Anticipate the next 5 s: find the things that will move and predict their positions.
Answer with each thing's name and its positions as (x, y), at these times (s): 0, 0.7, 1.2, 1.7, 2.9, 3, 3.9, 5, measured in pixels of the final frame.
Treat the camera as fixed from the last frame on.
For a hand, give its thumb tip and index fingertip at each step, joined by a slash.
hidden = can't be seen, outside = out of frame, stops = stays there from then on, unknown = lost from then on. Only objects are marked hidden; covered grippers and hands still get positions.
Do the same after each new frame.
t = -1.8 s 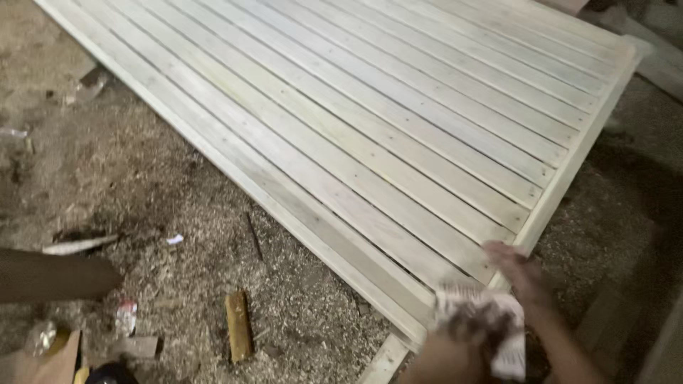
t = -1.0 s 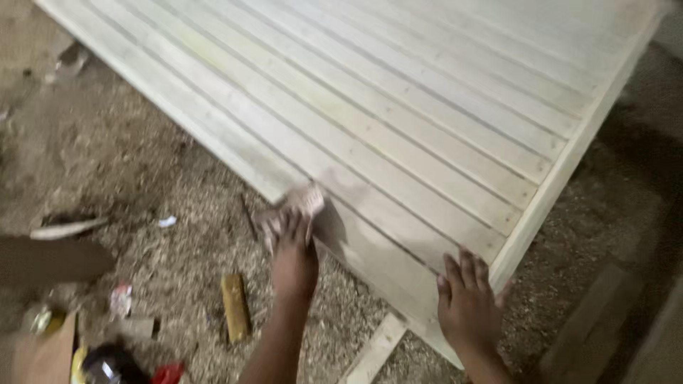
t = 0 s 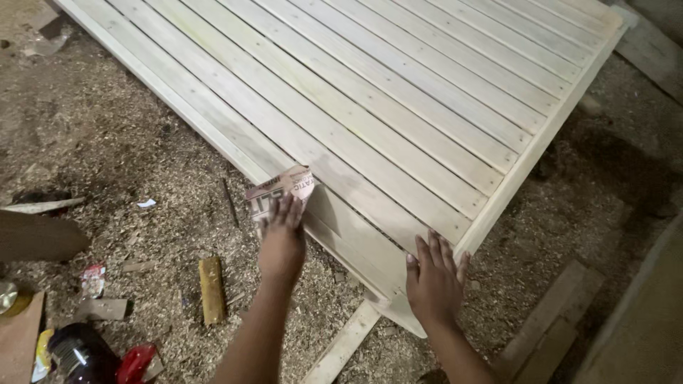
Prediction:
folded sandpaper sheet with printed backing: (281, 198) (357, 253) (397, 302) (410, 298) (451, 241) (481, 202) (434, 260) (447, 256)
left hand: (302, 220)/(303, 207) (360, 287)/(365, 254) (403, 346)/(427, 313) (432, 324)/(449, 286) (480, 266)/(480, 238) (506, 235)/(510, 210) (452, 283)/(472, 264) (409, 218)/(398, 186)
right hand: (411, 256)/(419, 237) (449, 272)/(448, 238) (476, 260)/(474, 221) (506, 259)/(497, 221) (515, 269)/(520, 239) (511, 270)/(515, 239) (506, 279)/(518, 242) (432, 251)/(429, 231)

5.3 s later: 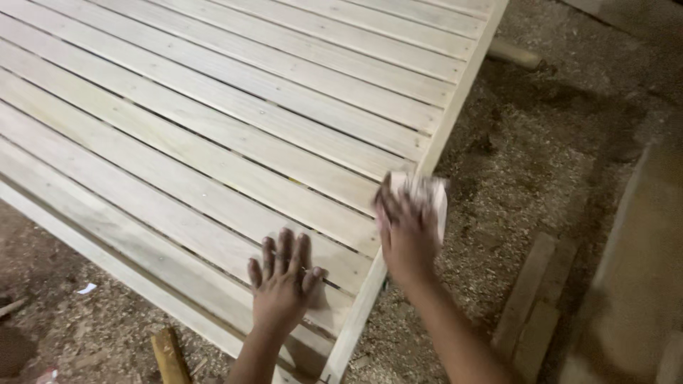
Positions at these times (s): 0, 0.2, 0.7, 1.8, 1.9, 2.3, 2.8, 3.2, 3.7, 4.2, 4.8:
folded sandpaper sheet with printed backing: (414, 208) (360, 327) (358, 328) (442, 140) (452, 122) (457, 107) (461, 109) (421, 158) (406, 204) (396, 208) (493, 18)
left hand: (318, 268)/(302, 233) (314, 264)/(303, 230) (314, 268)/(307, 234) (363, 219)/(346, 196) (366, 219)/(354, 201) (358, 217)/(348, 202) (358, 220)/(345, 204) (355, 221)/(341, 207) (354, 224)/(340, 206) (350, 235)/(340, 209) (367, 182)/(338, 177)
right hand: (376, 226)/(380, 205) (333, 324)/(330, 299) (332, 346)/(326, 318) (424, 161)/(414, 148) (429, 144)/(420, 131) (439, 113)/(426, 125) (419, 154)/(414, 138) (412, 164)/(401, 152) (394, 212)/(378, 204) (390, 240)/(375, 219) (468, 29)/(453, 36)

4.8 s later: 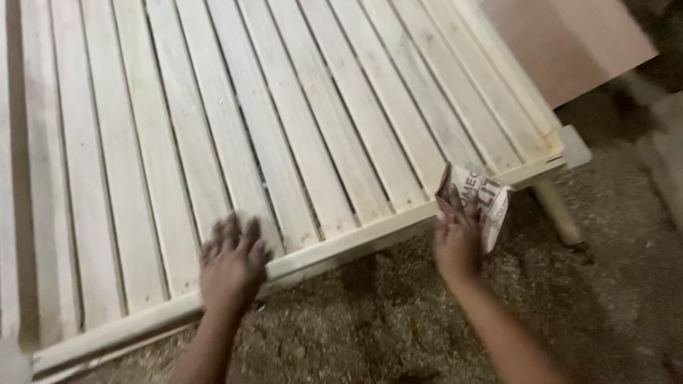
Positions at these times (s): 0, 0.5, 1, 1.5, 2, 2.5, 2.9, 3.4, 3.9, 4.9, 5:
folded sandpaper sheet with printed backing: (474, 203) (495, 191) (423, 207) (358, 225) (493, 177) (533, 160) (386, 209) (513, 175) (387, 214) (95, 309) (98, 316)
left hand: (263, 242)/(251, 216) (247, 248)/(241, 219) (240, 254)/(237, 225) (273, 242)/(262, 216) (273, 245)/(267, 217) (271, 248)/(264, 218) (274, 248)/(266, 220) (279, 246)/(271, 217) (232, 266)/(228, 240) outside (47, 306)/(63, 293)
right hand: (440, 192)/(431, 185) (464, 199)/(464, 183) (413, 216)/(405, 210) (350, 239)/(362, 206) (476, 167)/(484, 160) (524, 153)/(513, 152) (380, 219)/(395, 195) (490, 171)/(505, 154) (376, 222)/(377, 202) (63, 321)/(91, 308) (53, 339)/(82, 315)

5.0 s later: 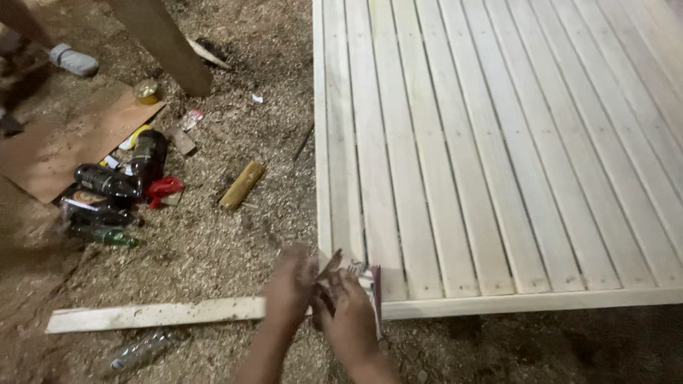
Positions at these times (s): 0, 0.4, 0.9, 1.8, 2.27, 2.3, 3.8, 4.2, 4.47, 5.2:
folded sandpaper sheet with printed backing: (352, 286) (354, 289) (364, 291) (365, 262) (348, 198) (350, 224) (341, 168) (338, 268) (335, 183) (359, 217)
left hand: (305, 262)/(304, 254) (321, 280)/(317, 272) (325, 278)/(316, 271) (397, 253)/(393, 228) (365, 203)/(359, 177) (366, 218)/(362, 191) (358, 185)/(359, 156) (363, 259)/(352, 233) (359, 180)/(345, 163) (386, 206)/(376, 185)
right hand: (321, 294)/(331, 280) (348, 315)/(338, 295) (345, 312)/(353, 299) (401, 208)/(401, 182) (403, 176)/(400, 154) (403, 175)/(400, 153) (405, 177)/(402, 157) (403, 182)/(400, 157) (411, 193)/(406, 168) (412, 192)/(408, 166)

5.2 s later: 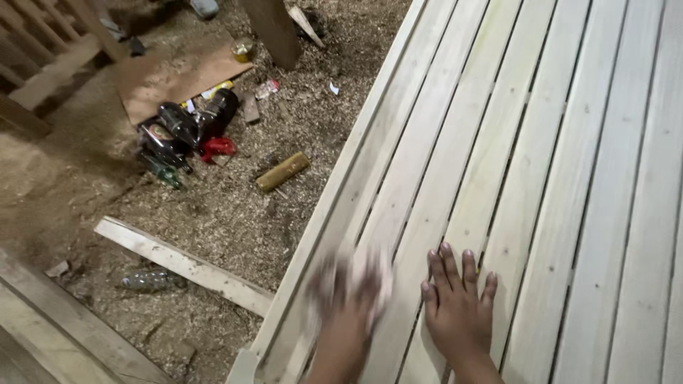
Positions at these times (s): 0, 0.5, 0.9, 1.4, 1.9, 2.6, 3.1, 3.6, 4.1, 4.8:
folded sandpaper sheet with printed backing: (348, 288) (381, 231) (371, 250) (351, 289) (337, 348) (373, 302) (380, 351) (349, 363) (362, 349) (349, 370)
left hand: (383, 290)/(385, 260) (404, 263)/(404, 229) (398, 270)/(399, 241) (386, 300)/(390, 266) (380, 362)/(384, 324) (406, 329)/(414, 293) (422, 358)/(428, 326) (385, 357)/(396, 326) (401, 348)/(404, 309) (393, 371)/(395, 338)
right hand: (426, 285)/(436, 252) (431, 285)/(449, 254) (429, 286)/(448, 255) (427, 285)/(446, 252) (427, 285)/(439, 254) (468, 326)/(478, 291) (468, 325)/(479, 290) (463, 324)/(475, 289) (461, 324)/(473, 290) (458, 320)/(470, 286)

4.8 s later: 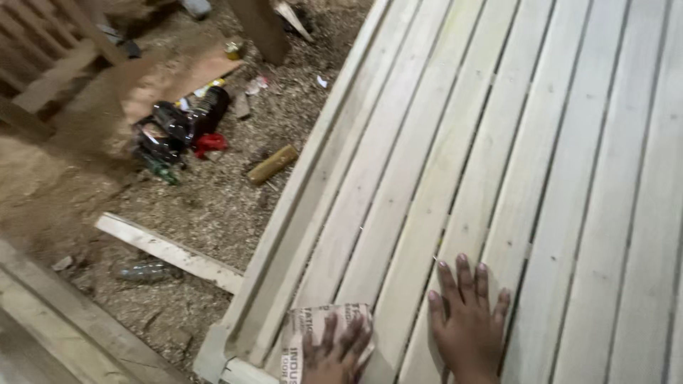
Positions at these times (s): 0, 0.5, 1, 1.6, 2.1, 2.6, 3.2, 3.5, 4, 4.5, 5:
folded sandpaper sheet with printed backing: (329, 343) (345, 304) (371, 238) (363, 274) (388, 290) (394, 274) (386, 295) (368, 312) (356, 344) (364, 352) (370, 316)
left hand: (371, 345)/(372, 313) (387, 313)/(388, 278) (407, 258)/(411, 228) (408, 283)/(404, 247) (436, 302)/(430, 265) (436, 286)/(430, 251) (434, 300)/(433, 264) (415, 312)/(417, 278) (406, 347)/(409, 311) (418, 353)/(414, 314) (423, 319)/(421, 280)
right hand: (433, 294)/(445, 262) (435, 297)/(446, 264) (439, 297)/(449, 266) (440, 294)/(448, 262) (481, 317)/(502, 282) (477, 320)/(508, 285) (478, 318)/(496, 282) (483, 317)/(497, 282) (484, 312)/(498, 276) (501, 316)/(534, 282) (499, 327)/(530, 292)

